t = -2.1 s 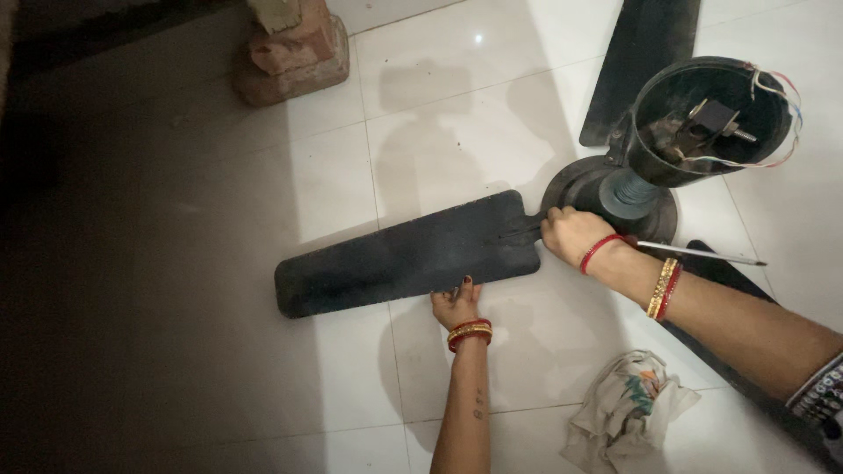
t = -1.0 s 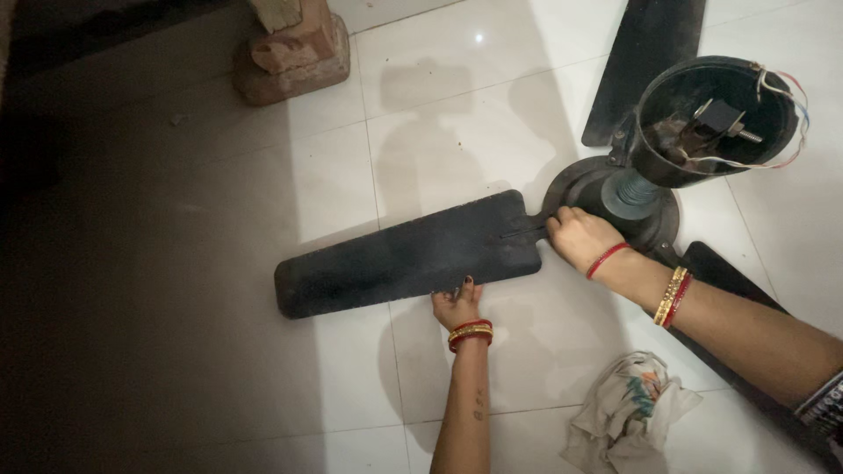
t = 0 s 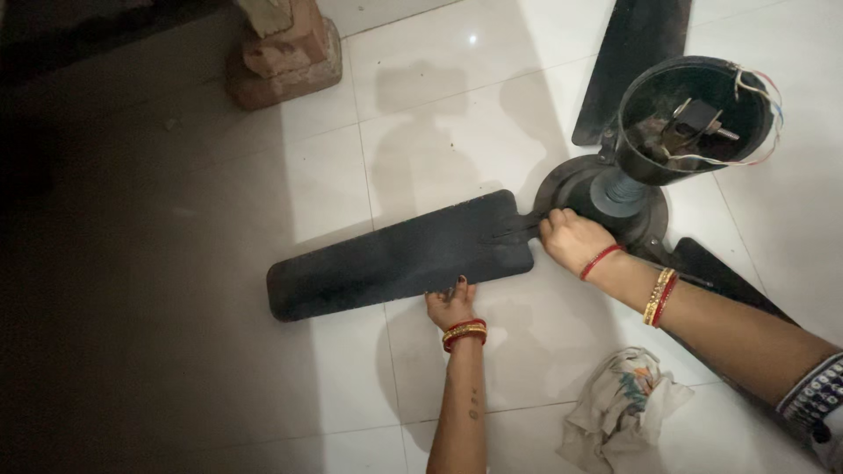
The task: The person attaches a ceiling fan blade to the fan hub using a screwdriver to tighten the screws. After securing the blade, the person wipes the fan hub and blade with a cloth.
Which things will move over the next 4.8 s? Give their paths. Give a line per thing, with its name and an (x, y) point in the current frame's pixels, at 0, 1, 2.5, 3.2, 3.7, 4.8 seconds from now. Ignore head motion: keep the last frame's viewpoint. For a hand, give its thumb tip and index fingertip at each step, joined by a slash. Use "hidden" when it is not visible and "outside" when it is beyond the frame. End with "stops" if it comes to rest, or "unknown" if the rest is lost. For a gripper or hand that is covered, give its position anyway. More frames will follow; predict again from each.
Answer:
red-handled screwdriver: (639, 246) (635, 242) (618, 312) (596, 214) (586, 216) (581, 208)
left hand: (464, 278)/(448, 276) (464, 281)/(447, 275) (465, 280)/(466, 289) (543, 236)/(540, 224) stops
right hand: (555, 236)/(557, 231) (545, 242)/(546, 236) (610, 324)/(603, 285) (618, 199)/(632, 170) (598, 200)/(613, 166) (579, 190)/(583, 143)

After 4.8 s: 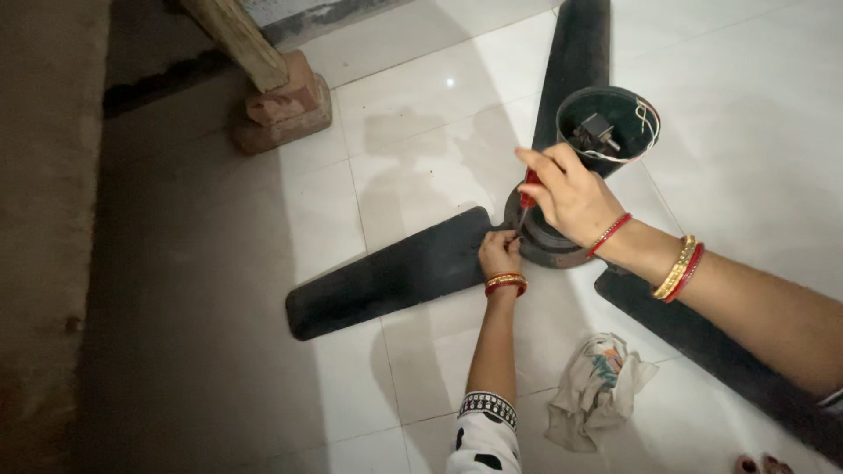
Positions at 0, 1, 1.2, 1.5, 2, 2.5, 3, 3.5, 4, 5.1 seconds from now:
red-handled screwdriver: (527, 201) (518, 210) (516, 212) (502, 205) (510, 206) (505, 208) (500, 209) (506, 212) (512, 214) (523, 190)
left hand: (516, 240)/(513, 232) (484, 210)/(474, 190) (503, 209)/(488, 188) (507, 208)/(495, 192) (518, 209)/(505, 187) (511, 209)/(501, 173) (515, 211)/(498, 171) (520, 212)/(502, 179) (522, 213)/(510, 181) (515, 251)/(509, 224)
right hand: (525, 188)/(521, 151) (513, 205)/(501, 187) (535, 202)/(509, 178) (521, 201)/(504, 178) (527, 195)/(504, 181) (490, 202)/(486, 184) (505, 207)/(486, 192) (508, 215)/(497, 191) (519, 209)/(494, 177) (527, 183)/(509, 144)

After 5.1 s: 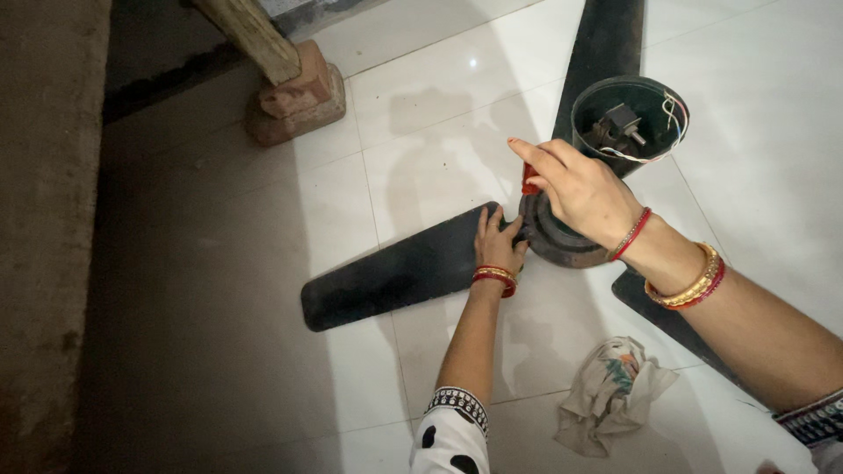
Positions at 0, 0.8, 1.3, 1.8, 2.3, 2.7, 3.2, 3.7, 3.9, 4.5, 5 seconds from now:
red-handled screwdriver: (528, 188) (518, 189) (512, 189) (515, 193) (512, 192) (509, 192) (513, 197) (517, 192) (520, 193) (519, 180) (516, 191)
left hand: (527, 246)/(522, 218) (524, 208)/(516, 176) (523, 193)/(520, 172) (525, 192)/(517, 176) (518, 199)/(510, 166) (524, 194)/(517, 163) (524, 193)/(520, 170) (526, 189)/(519, 161) (527, 195)/(519, 162) (522, 193)/(496, 143) (526, 197)/(494, 146)
right hand: (533, 180)/(513, 140) (512, 196)/(498, 163) (516, 197)/(495, 171) (520, 192)/(499, 165) (505, 197)/(496, 170) (511, 197)/(505, 169) (511, 195)/(498, 175) (511, 191)/(509, 169) (518, 192)/(517, 176) (519, 205)/(497, 184) (514, 197)/(507, 178)

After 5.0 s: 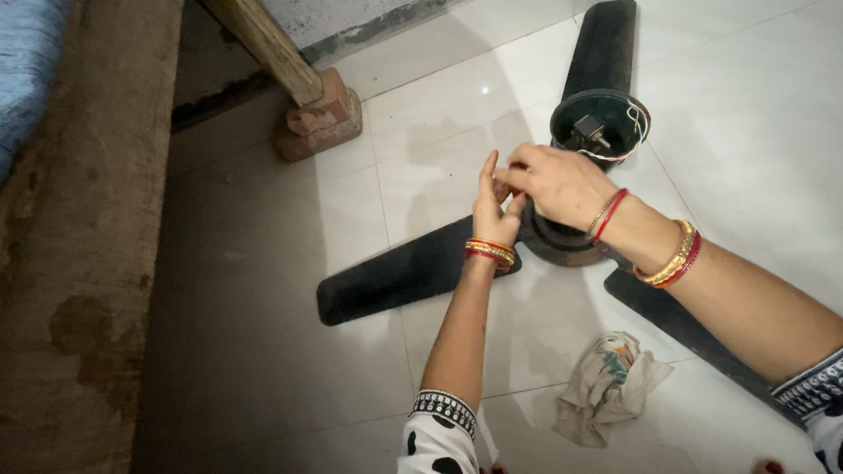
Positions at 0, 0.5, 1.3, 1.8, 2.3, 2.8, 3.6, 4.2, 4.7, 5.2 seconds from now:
red-handled screwdriver: (512, 188) (515, 185) (511, 191) (517, 200) (534, 201) (536, 196) (574, 225) (735, 221) (727, 227) (738, 233)
off-white printed cloth: (609, 386) (609, 386) (609, 386) (609, 386) (609, 386) (609, 386) (609, 386) (623, 391) (662, 289) (606, 237)
left hand: (523, 197)/(493, 152) (523, 200)/(499, 153) (523, 200)/(500, 158) (516, 212)/(493, 179) (512, 263)/(509, 223) (514, 259)/(501, 223) (528, 271)/(518, 247) (620, 384)/(632, 358) (642, 304)/(636, 267) (565, 250)/(572, 223)
right hand: (510, 189)/(504, 174) (503, 188)/(516, 168) (509, 193)/(496, 167) (528, 195)/(490, 166) (546, 193)/(513, 163) (543, 186)/(518, 159) (601, 231)/(595, 217) (797, 226)/(795, 219) (695, 242)/(688, 229) (606, 210)/(595, 178)

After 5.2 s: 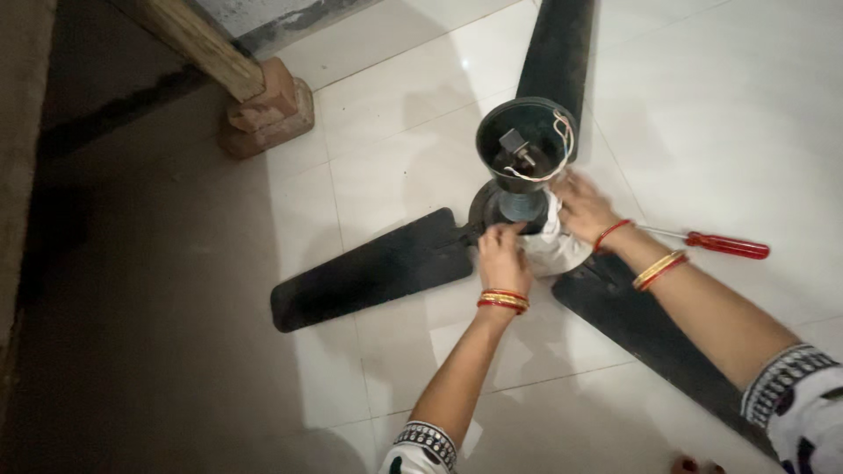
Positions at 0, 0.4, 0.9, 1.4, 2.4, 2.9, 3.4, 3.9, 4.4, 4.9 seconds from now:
off-white printed cloth: (553, 244) (550, 235) (464, 228) (497, 248) (537, 240) (557, 236) (557, 260) (475, 247) (495, 181) (484, 228)
left hand: (516, 254)/(522, 226) (540, 294)/(526, 252) (459, 250)/(454, 232) (500, 269)/(495, 251) (507, 265)/(495, 231) (504, 269)/(498, 233) (518, 291)/(514, 248) (480, 250)/(471, 234) (492, 190)/(501, 171) (476, 236)/(485, 216)
right hand: (562, 207)/(550, 173) (555, 266)/(543, 244) (477, 235)/(465, 218) (515, 275)/(505, 264) (556, 183)/(550, 176) (580, 257)/(559, 243) (560, 282)/(544, 275) (517, 284)/(501, 262) (543, 300)/(527, 286) (546, 276)/(531, 268)

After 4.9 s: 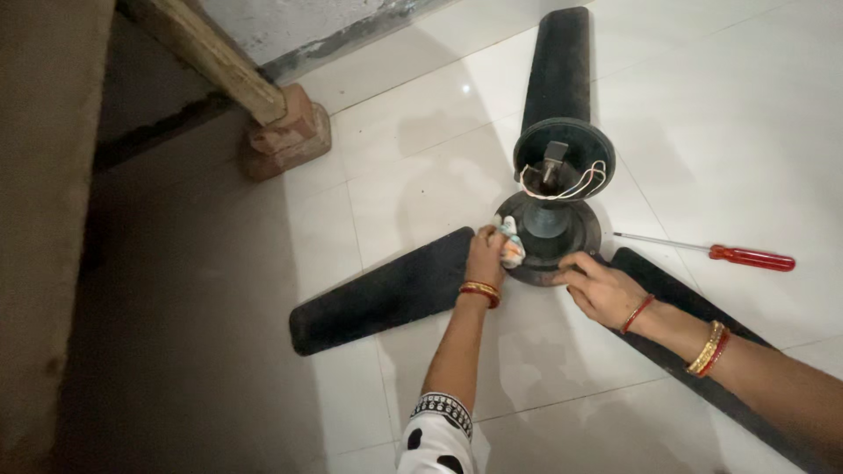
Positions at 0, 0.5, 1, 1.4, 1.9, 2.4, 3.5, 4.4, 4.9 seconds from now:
off-white printed cloth: (510, 244) (542, 279) (560, 269) (580, 291) (593, 214) hidden (481, 194) (580, 236) (600, 254)
left hand: (497, 251)/(505, 231) (548, 305)/(552, 284) (554, 276)/(559, 256) (565, 294)/(571, 276) (549, 291)/(556, 266) (548, 295)/(554, 268) (463, 286)/(471, 270) (472, 296)/(479, 270) (490, 298)/(506, 272)
right hand: (571, 289)/(555, 281) (572, 316)/(557, 281) (570, 274)/(560, 250) (586, 284)/(571, 272) (612, 219)/(590, 215) (598, 196)/(592, 182) (488, 231)/(482, 213) (611, 255)/(594, 244) (585, 299)/(576, 266)

